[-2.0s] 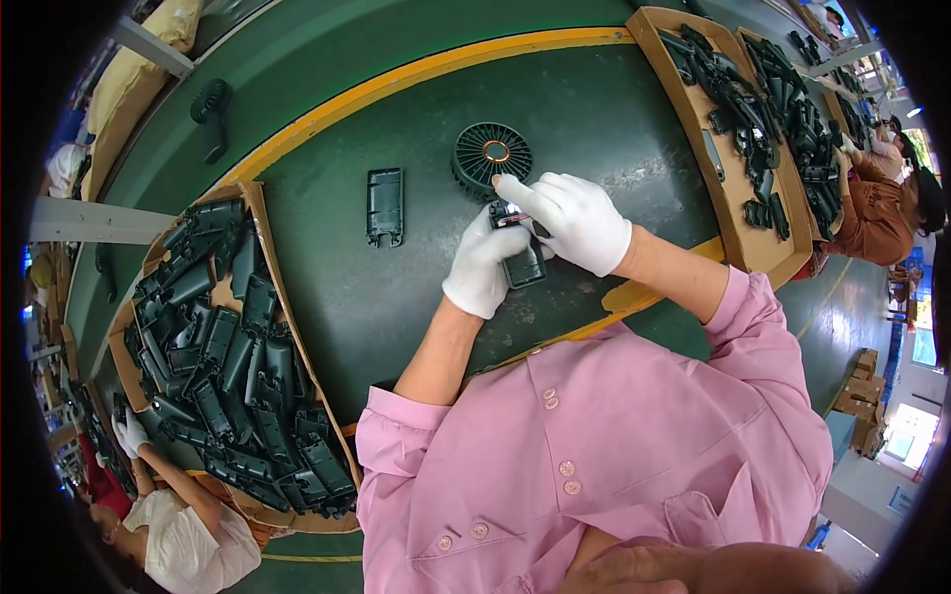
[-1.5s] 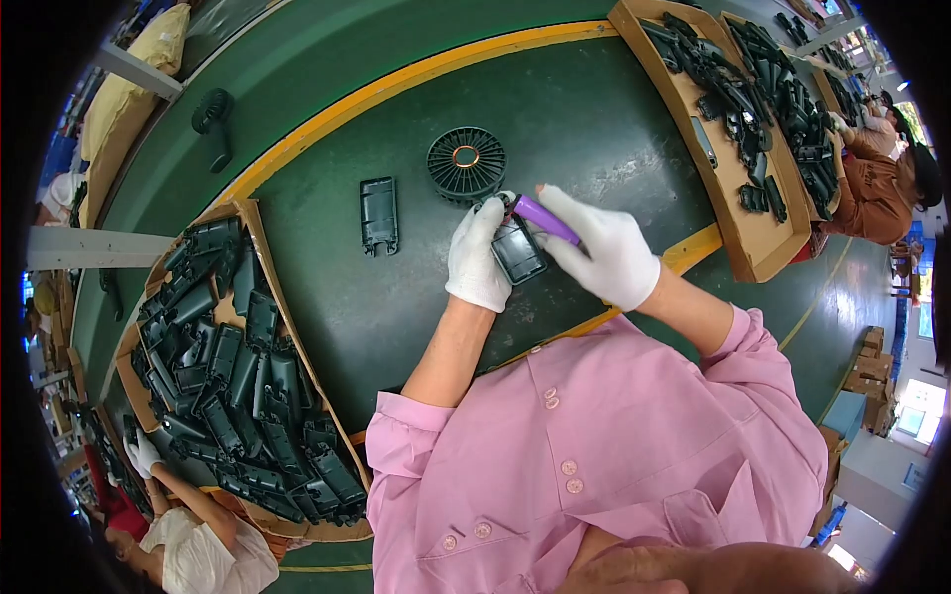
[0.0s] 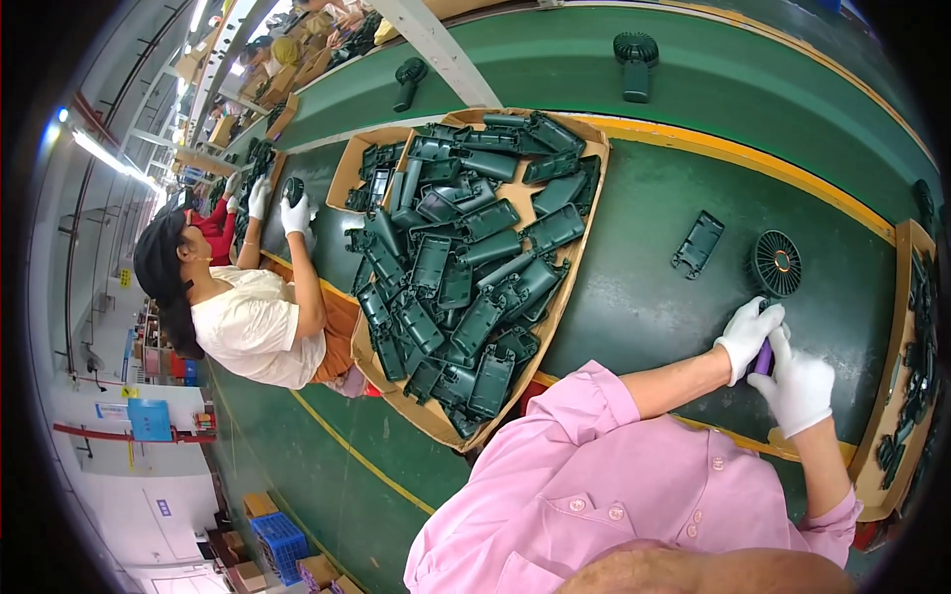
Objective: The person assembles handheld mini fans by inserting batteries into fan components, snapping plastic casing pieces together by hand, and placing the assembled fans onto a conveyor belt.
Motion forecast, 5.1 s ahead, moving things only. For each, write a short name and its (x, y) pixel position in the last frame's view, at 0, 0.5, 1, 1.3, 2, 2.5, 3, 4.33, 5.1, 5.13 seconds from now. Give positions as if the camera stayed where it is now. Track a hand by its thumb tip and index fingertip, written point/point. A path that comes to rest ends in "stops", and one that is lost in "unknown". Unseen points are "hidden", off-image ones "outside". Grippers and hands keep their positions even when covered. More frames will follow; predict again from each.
dark green handheld mini fan: (773, 290) (765, 279) (837, 312) (856, 341) (818, 307) (793, 288) (788, 284) (803, 303) stops
purple cylindrical battery: (764, 358) (762, 361) (739, 344) (741, 343) (756, 345) (757, 349) (762, 345) hidden hidden hidden
dark green handle cover: hidden hidden hidden (897, 390) (908, 339) (789, 322) (799, 326) (785, 363) hidden hidden
left hand: (779, 309)/(778, 315) (776, 309)/(776, 317) (757, 298)/(760, 306) (759, 300)/(761, 306) (740, 274)/(773, 306) (741, 276)/(778, 306) (746, 275)/(787, 298) (784, 331)/(782, 325) (771, 328)/(774, 305) (771, 328)/(774, 304)
right hand: (756, 380)/(783, 323) (757, 379)/(778, 364) (762, 388)/(761, 381) (892, 363)/(895, 363) (915, 323)/(929, 300) (791, 351)/(791, 323) (771, 368)/(808, 312) (745, 396)/(782, 334) (740, 351)/(771, 306) (740, 350)/(772, 305)

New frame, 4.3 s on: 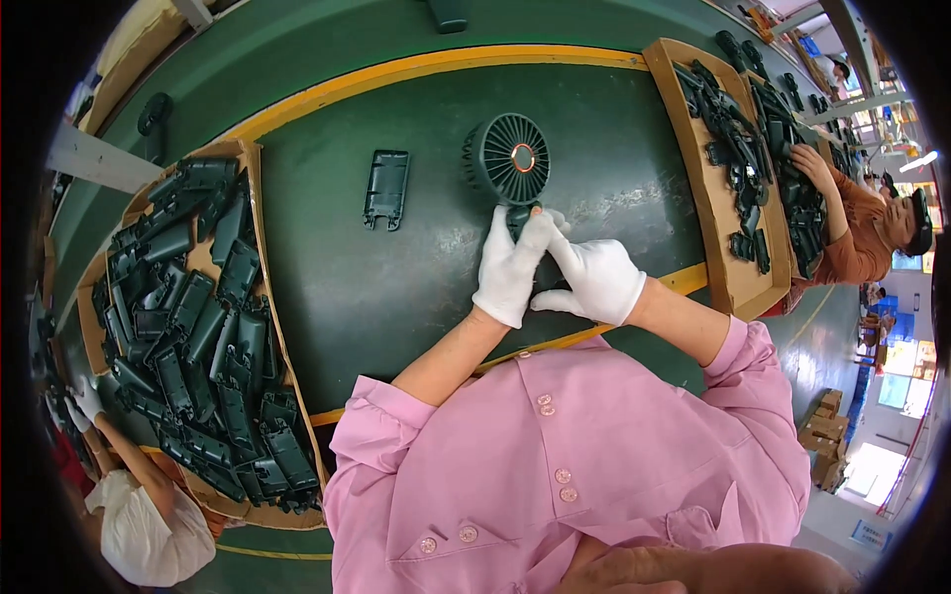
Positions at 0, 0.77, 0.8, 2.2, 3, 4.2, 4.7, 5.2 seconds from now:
dark green handheld mini fan: (514, 193) (488, 200) (490, 200) (521, 171) (518, 173) outside stops
dark green handle cover: (544, 267) hidden hidden (565, 202) (567, 199) outside stops
left hand: (541, 216)/(538, 209) (523, 222)/(515, 195) (522, 222)/(515, 195) (506, 221)/(510, 195) (458, 191)/(501, 182) (489, 197)/(512, 194) outside unknown
right hand: (541, 298)/(544, 218) (505, 262)/(516, 197) (504, 261)/(517, 195) (508, 254)/(521, 218) (510, 245)/(522, 211) (472, 125)/(459, 121) (465, 135)/(456, 130) (483, 146)/(476, 136)

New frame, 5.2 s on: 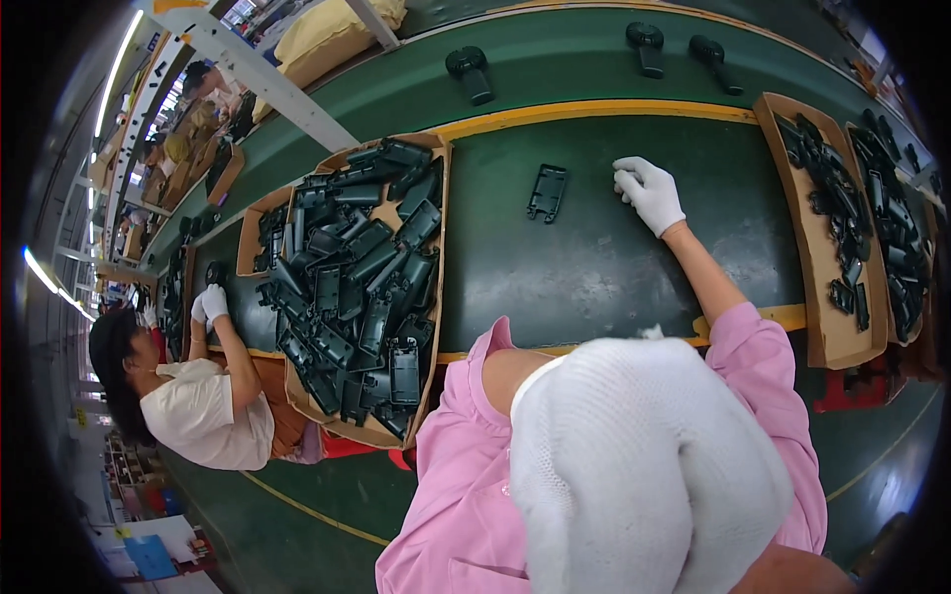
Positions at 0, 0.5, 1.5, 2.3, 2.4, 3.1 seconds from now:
left hand: outside outside outside (690, 358)/(737, 295) (672, 351)/(717, 287) (551, 201)/(531, 170)
right hand: (622, 174)/(618, 167) (621, 176)/(619, 169) (622, 182)/(623, 171) (620, 176)/(622, 167) (616, 175)/(619, 167) (576, 179)/(576, 179)

